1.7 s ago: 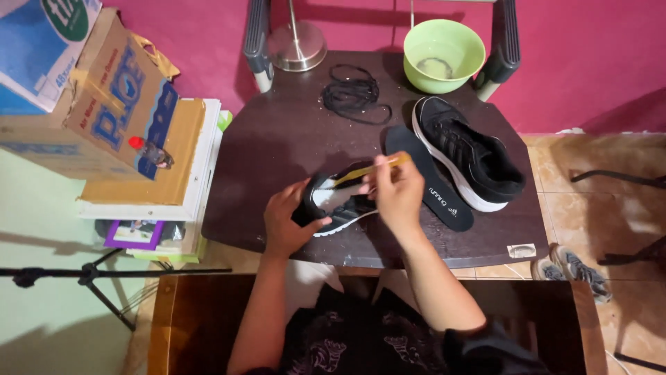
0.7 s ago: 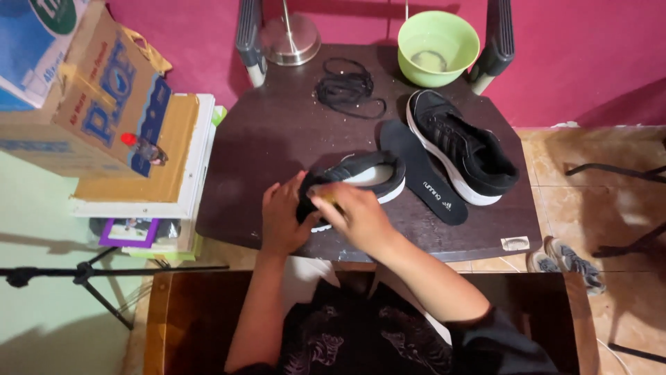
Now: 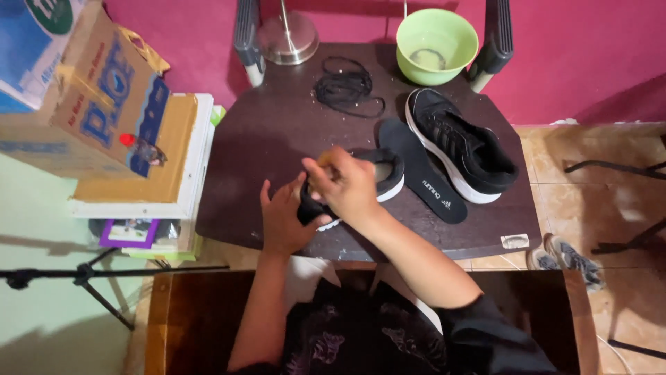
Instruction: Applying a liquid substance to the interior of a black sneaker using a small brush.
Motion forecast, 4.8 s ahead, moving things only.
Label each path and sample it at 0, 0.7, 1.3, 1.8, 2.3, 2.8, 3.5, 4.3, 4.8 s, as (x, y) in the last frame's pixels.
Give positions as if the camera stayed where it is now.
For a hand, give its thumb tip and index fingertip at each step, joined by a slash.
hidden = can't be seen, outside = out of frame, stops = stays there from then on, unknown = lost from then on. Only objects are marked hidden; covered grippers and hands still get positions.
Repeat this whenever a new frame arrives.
yellow toothbrush: (324, 171) (346, 161) (327, 159) (330, 158) (342, 166) (326, 182) (325, 184) (321, 198) (327, 199)
left hand: (332, 225)/(302, 177) (328, 216)/(307, 180) (328, 215)/(308, 181) (326, 216)/(305, 180) (323, 217)/(301, 179) (323, 214)/(297, 175) (328, 215)/(300, 181) (326, 220)/(305, 179) (321, 213)/(306, 177)
right hand: (304, 166)/(318, 172) (341, 145)/(352, 158) (311, 148)/(327, 159) (316, 145)/(330, 157) (346, 149)/(348, 163) (311, 172)/(320, 175) (318, 178)/(325, 179) (308, 200)/(317, 208) (311, 200)/(314, 199)

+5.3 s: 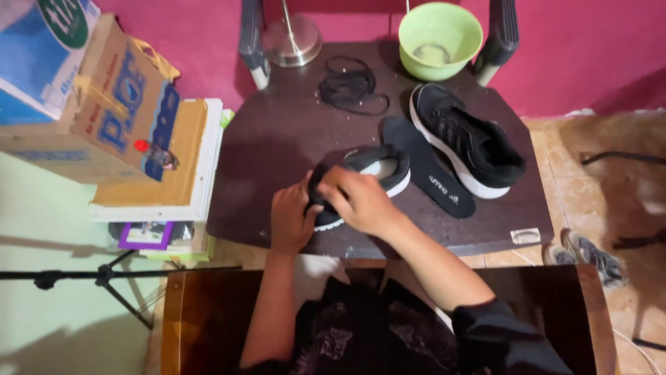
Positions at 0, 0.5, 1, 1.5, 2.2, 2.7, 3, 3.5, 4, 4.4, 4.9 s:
black sneaker with white sole: (346, 186) (346, 188) (344, 187) (344, 194) (345, 201) (347, 201) stops
yellow toothbrush: (331, 187) (330, 195) (343, 197) (373, 171) (384, 175) (381, 180) (377, 185) (391, 193) (386, 196) (395, 173) (394, 170)
left hand: (322, 207)/(311, 172) (320, 207)/(312, 171) (316, 202)/(309, 168) (333, 191)/(325, 163) (334, 186)/(329, 169) (325, 247)/(306, 186) (333, 239)/(307, 194) (332, 237)/(306, 200) (330, 235)/(308, 201) (331, 233)/(312, 203) (333, 231)/(318, 201)
right hand: (321, 188)/(324, 188) (331, 204)/(330, 201) (343, 198)/(342, 202) (386, 156)/(380, 163) (396, 163)/(390, 167) (399, 167)/(389, 172) (384, 181)/(375, 185) (386, 195)/(379, 199) (390, 192)/(382, 202) (412, 157)/(398, 166) (405, 152)/(391, 163)

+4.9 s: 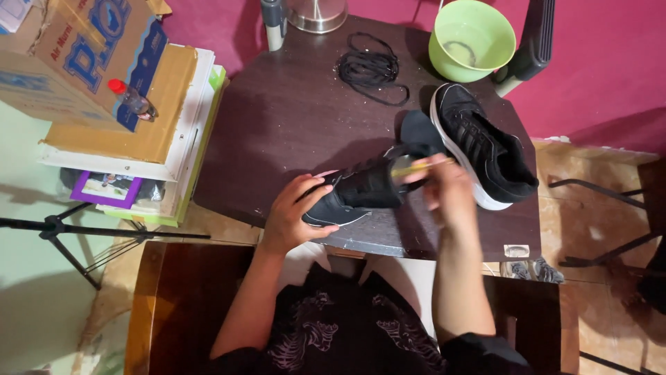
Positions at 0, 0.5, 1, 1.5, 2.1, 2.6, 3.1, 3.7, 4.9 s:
black sneaker with white sole: (366, 189) (372, 182) (370, 174) (368, 175) (371, 170) (373, 171) (376, 170) (377, 168) (356, 158)
yellow toothbrush: (417, 168) (412, 175) (411, 179) (408, 183) (423, 171) (438, 165) (427, 161) (420, 165) (518, 46)
left hand: (340, 221)/(332, 187) (348, 219)/(345, 191) (345, 216)/(340, 194) (346, 217)/(341, 199) (343, 216)/(343, 203) (344, 211)/(348, 205) (349, 216)/(355, 212) (348, 216)/(356, 212) (339, 207)/(315, 167)
right hand: (433, 151)/(414, 160) (425, 168)/(408, 174) (422, 173)/(406, 180) (425, 173)/(402, 178) (458, 162)/(432, 163) (477, 153)/(450, 156) (441, 153)/(421, 161) (435, 153)/(413, 165) (535, 48)/(524, 46)

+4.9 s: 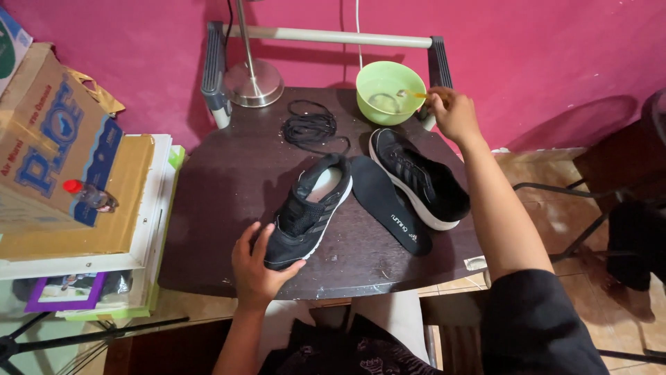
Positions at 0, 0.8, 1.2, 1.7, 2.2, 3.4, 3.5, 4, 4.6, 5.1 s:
black sneaker with white sole: (308, 211) (308, 212) (308, 212) (306, 215) (320, 222) stops
yellow toothbrush: (421, 95) (427, 109) (429, 108) (427, 99) (359, 218) (355, 232) (370, 217) (361, 222) (370, 225) (374, 219)
left hand: (302, 260)/(271, 228) (301, 262)/(267, 229) (300, 261)/(267, 229) (302, 262)/(269, 234) (306, 270)/(281, 257) (299, 269)/(274, 253) (299, 269)/(275, 253) stops
right hand: (434, 95)/(426, 94) (451, 115)/(444, 109) (450, 112)/(445, 106) (472, 109)/(456, 107) (365, 206)/(356, 215) (367, 230)/(360, 232) (383, 208)/(369, 211) (372, 211)/(358, 220) (382, 212)/(369, 215) (391, 200)/(377, 208)

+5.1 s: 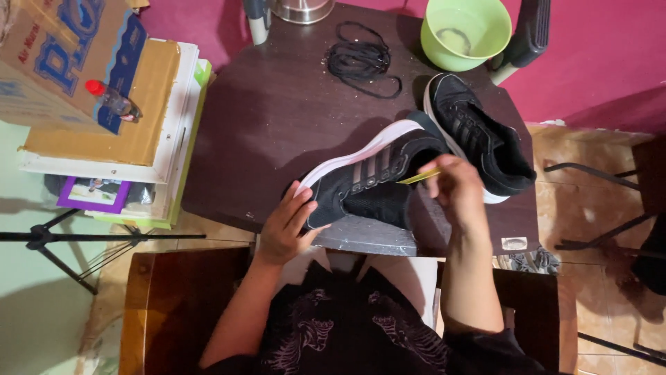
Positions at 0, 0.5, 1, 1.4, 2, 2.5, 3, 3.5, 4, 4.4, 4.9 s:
yellow toothbrush: (419, 177) (406, 173) (402, 183) (426, 181) (418, 202) (432, 212) (437, 217) (445, 232) (441, 218) (420, 207) (416, 207)
right hand: (445, 160)/(425, 166) (421, 165)/(402, 171) (417, 174)/(401, 184) (481, 168)/(455, 171) (440, 193)/(418, 214) (466, 213)/(446, 220) (477, 231)/(456, 231) (490, 245)/(469, 245) (502, 243)/(482, 240) (447, 199)/(421, 204) (418, 199)/(409, 208)

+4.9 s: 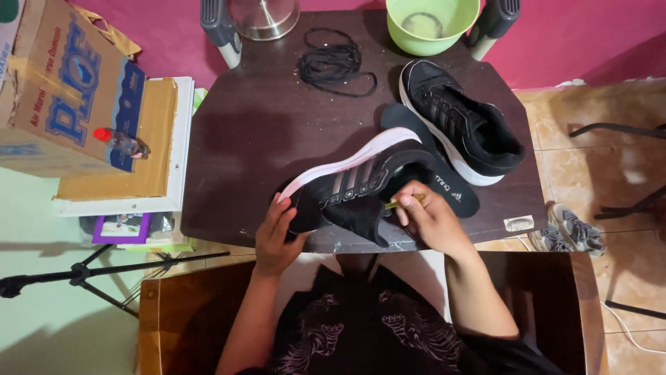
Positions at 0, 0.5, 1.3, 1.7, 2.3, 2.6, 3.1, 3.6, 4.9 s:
yellow toothbrush: (401, 202) (404, 188) (388, 196) (387, 193) (418, 172) (414, 177) (416, 183) (416, 180) (414, 186)
left hand: (314, 227)/(296, 210) (316, 231)/(298, 207) (314, 227)/(297, 210) (314, 226)/(298, 212) (299, 229)/(306, 223) (299, 229)/(310, 226) (296, 229)/(308, 227) (301, 232)/(311, 228) (301, 231)/(308, 227)
right hand: (401, 194)/(395, 204) (418, 173)/(402, 185) (399, 191)/(387, 201) (402, 183)/(387, 199) (443, 155)/(416, 169) (430, 160)/(413, 194) (440, 169)/(415, 180) (441, 169)/(416, 177) (457, 171)/(430, 179)

